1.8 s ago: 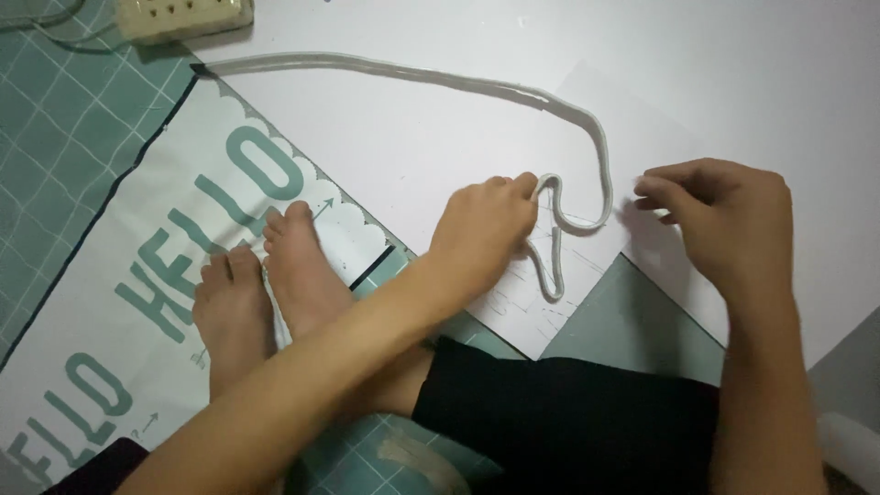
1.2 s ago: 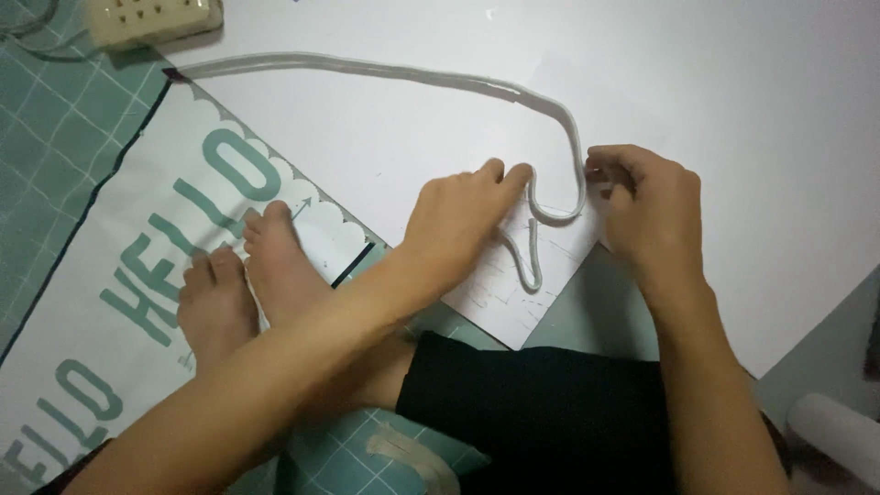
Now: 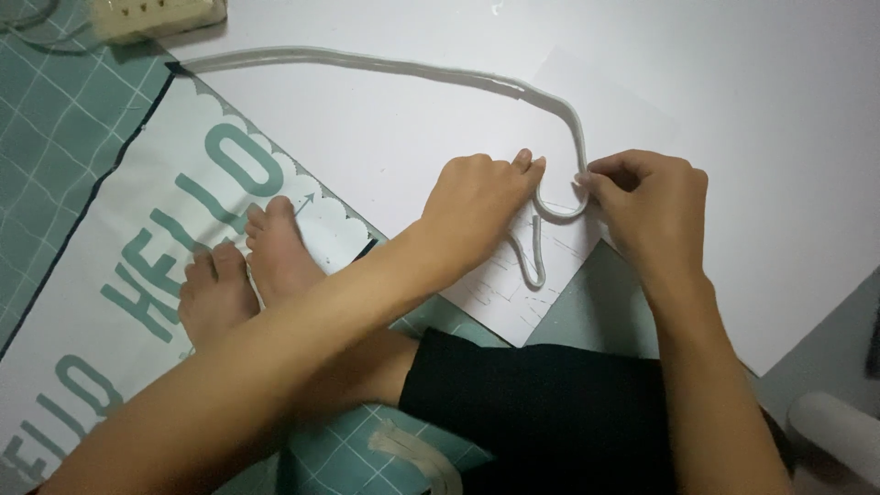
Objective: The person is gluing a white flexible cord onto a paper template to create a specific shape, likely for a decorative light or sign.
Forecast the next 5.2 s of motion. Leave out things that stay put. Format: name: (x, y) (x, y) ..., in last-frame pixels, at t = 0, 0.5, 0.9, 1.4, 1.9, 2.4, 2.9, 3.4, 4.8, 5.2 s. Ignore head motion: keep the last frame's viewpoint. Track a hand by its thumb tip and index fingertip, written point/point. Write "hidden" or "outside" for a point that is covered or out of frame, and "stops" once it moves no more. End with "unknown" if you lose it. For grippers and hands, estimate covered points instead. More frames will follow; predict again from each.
white flexible cord: (573, 120) (574, 120) (571, 111) (571, 106) (548, 88) (521, 118) (523, 129) (546, 147) (510, 133) (515, 134)
white plastic glue bottle: (839, 430) (839, 430) (839, 430) (839, 430) (839, 430) (839, 430) (839, 430) outside (630, 232) (628, 228)
left hand: (491, 187)/(534, 158) (501, 189)/(532, 164) (494, 189)/(528, 165) (489, 207)/(546, 195) (499, 201)/(541, 191) (503, 201)/(552, 192) (509, 221)/(536, 201) (546, 251)/(574, 199) (530, 189)/(541, 169) (553, 176)/(535, 181)
right hand: (594, 182)/(597, 167) (585, 185)/(597, 173) (588, 166)/(590, 156) (587, 163)/(589, 140) (559, 143)/(558, 128) (579, 168)/(589, 126) (784, 341)/(784, 322) (852, 459)/outside (627, 265)/(629, 208) (629, 259)/(626, 203)

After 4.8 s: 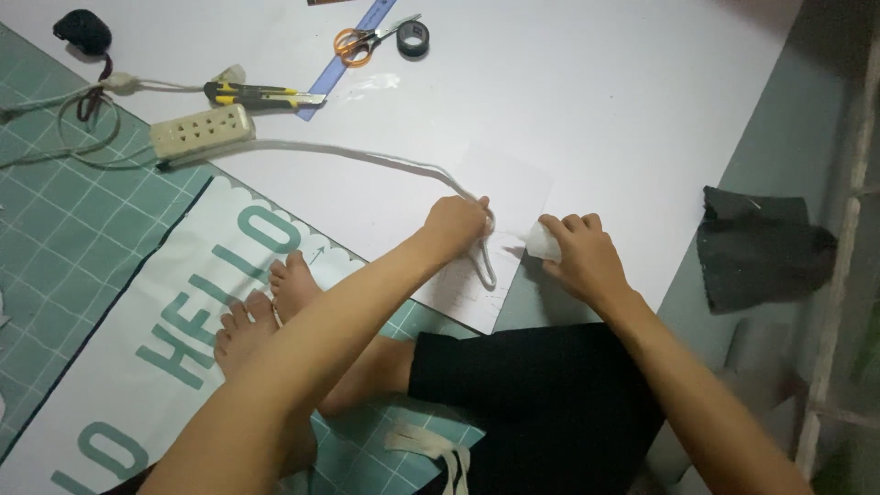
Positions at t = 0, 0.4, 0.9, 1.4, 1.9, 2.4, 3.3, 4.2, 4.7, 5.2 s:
white flexible cord: (455, 184) (459, 184) (459, 182) (456, 181) (464, 180) (469, 178) (479, 178) stops
white plastic glue bottle: (549, 242) (547, 239) (545, 237) (570, 237) (727, 307) (742, 330) (753, 331) (738, 319) (735, 318) (743, 320)
left hand: (476, 221)/(480, 208) (490, 209)/(477, 216) (486, 210)/(480, 213) (487, 208)/(479, 215) (489, 213)/(483, 211) (479, 226)/(489, 224) (478, 228)/(500, 222) (478, 234)/(504, 196) (476, 241)/(506, 195) (477, 242)/(507, 196)
right hand: (552, 261)/(544, 221) (552, 256)/(542, 218) (554, 255)/(540, 216) (567, 260)/(570, 216) (700, 313)/(761, 297) (710, 341)/(784, 336) (777, 327)/(783, 328) (750, 334)/(784, 302) (736, 314)/(765, 302) (754, 297)/(770, 311)

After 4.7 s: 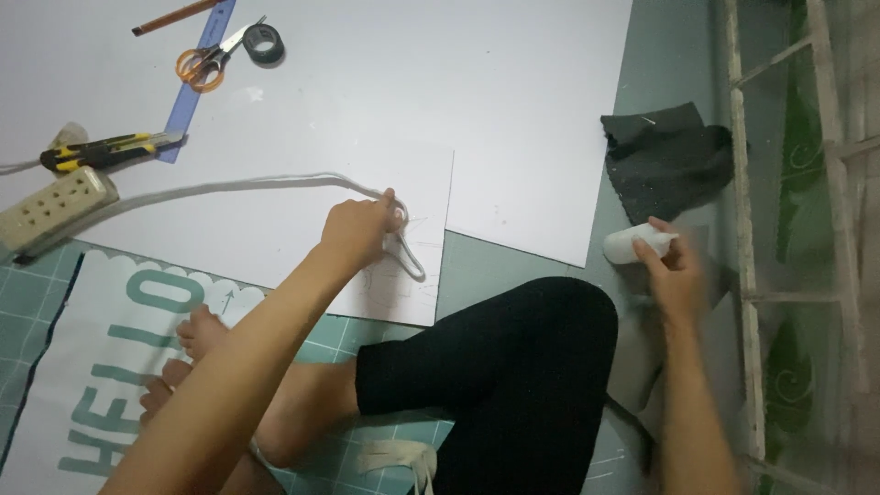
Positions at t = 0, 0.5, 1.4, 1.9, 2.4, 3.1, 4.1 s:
left hand: (377, 249)/(393, 194) (379, 249)/(395, 195) (384, 251)/(394, 206) (380, 248)/(392, 195) (378, 251)/(392, 215) (380, 246)/(391, 194) (378, 248)/(390, 202)
right hand: (633, 242)/(656, 223) (644, 222)/(662, 230) (639, 244)/(655, 232) (632, 230)/(668, 249) (636, 228)/(676, 247) (638, 252)/(659, 239) (641, 244)/(654, 236)

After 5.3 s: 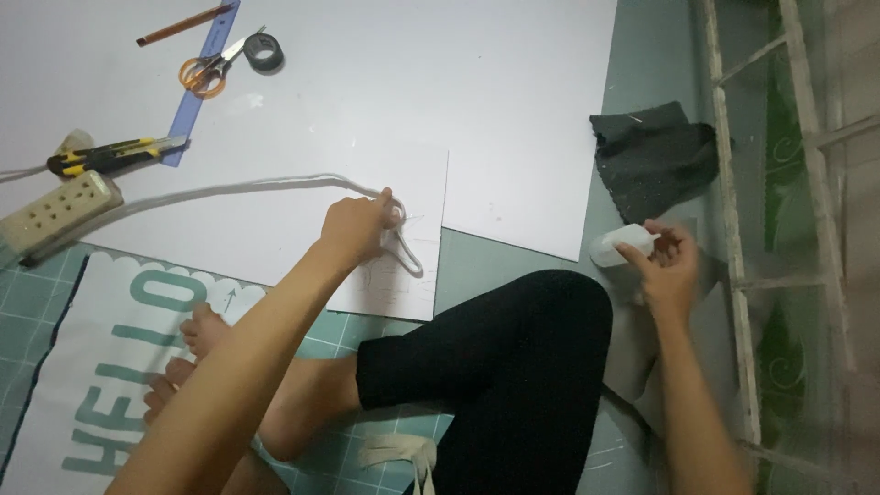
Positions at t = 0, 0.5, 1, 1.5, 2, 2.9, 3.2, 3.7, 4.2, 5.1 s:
white flexible cord: (352, 184) (354, 184) (354, 185) (342, 180) (332, 181) (331, 179) (337, 178) (347, 176) (346, 174) (369, 161)
left hand: (374, 249)/(385, 200) (376, 248)/(386, 195) (379, 249)/(390, 194) (367, 224)/(379, 210) (363, 221)/(367, 190) (349, 224)/(369, 215) (354, 231)/(368, 222) (360, 236)/(375, 217) (358, 236)/(372, 213) (349, 225)/(358, 214)
right hand: (616, 243)/(656, 226) (624, 255)/(657, 232) (630, 252)/(669, 226) (586, 196)/(587, 189) (390, 161)/(384, 164) (485, 153)/(412, 116) (462, 159)/(405, 145) (380, 185)/(387, 181) (392, 183)/(380, 178) (396, 205)/(393, 203)

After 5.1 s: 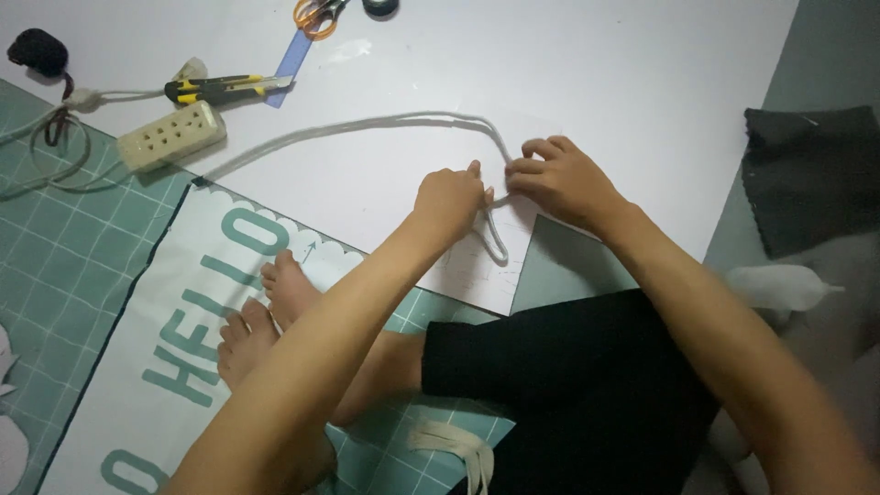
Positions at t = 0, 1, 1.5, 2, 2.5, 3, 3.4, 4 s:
white flexible cord: (498, 138) (579, 153) (572, 156) (572, 153) (559, 148) (549, 98) (547, 121) (547, 125)
white plastic glue bottle: (780, 287) (780, 287) (780, 287) (775, 279) (659, 177) (566, 132) (579, 120) (603, 115)
left hand: (461, 203)/(472, 192) (479, 222)/(508, 192) (481, 219)/(498, 206) (486, 214)/(486, 214) (472, 221)/(484, 216) (470, 221)/(482, 207) (464, 220)/(489, 195) (474, 219)/(490, 198)
right hand: (517, 191)/(513, 188) (521, 194)/(523, 201) (662, 220)/(673, 198) (748, 288)/(808, 263) (602, 172)/(699, 147) (518, 136)/(591, 103) (527, 125)/(601, 95) (573, 128)/(613, 96)

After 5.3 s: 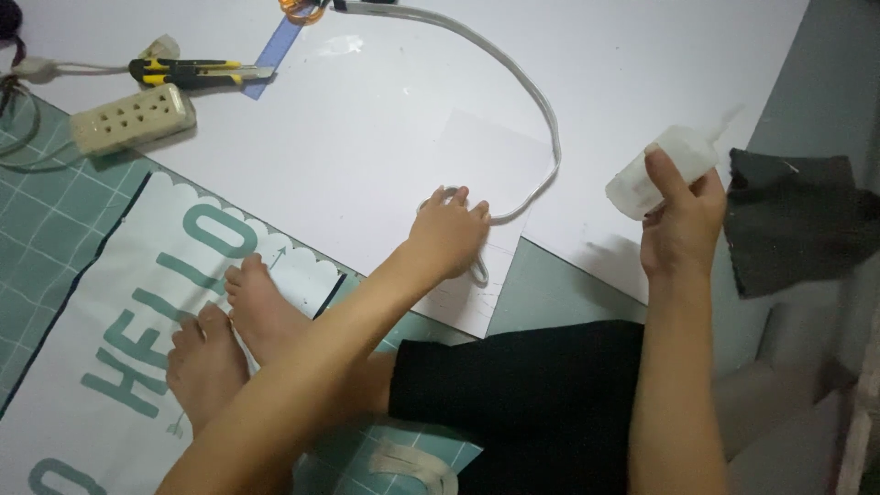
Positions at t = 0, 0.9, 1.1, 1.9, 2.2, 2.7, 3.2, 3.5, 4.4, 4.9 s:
white flexible cord: (558, 157) (548, 140) (545, 140) (542, 145) (541, 143) (543, 144) (546, 144) (546, 145) (551, 157) (545, 156)
white plastic glue bottle: (664, 170) (558, 177) (544, 181) (554, 181) (549, 181) (547, 183) (549, 183) (549, 183) (588, 172) (667, 204)
left hand: (471, 242)/(480, 215) (517, 215)/(489, 235) (516, 207)/(487, 235) (514, 214)/(485, 233) (514, 213)/(486, 232) (508, 216)/(487, 234) (503, 220)/(490, 234) (507, 217)/(488, 233) (472, 225)/(476, 214) (475, 211)/(491, 203)
right hand: (656, 158)/(673, 145) (524, 166)/(565, 157) (504, 176)/(549, 164) (514, 171)/(564, 160) (502, 179)/(562, 160) (499, 181)/(562, 160) (500, 181)/(561, 161) (501, 180)/(563, 161) (559, 163)/(603, 146) (631, 208)/(699, 178)

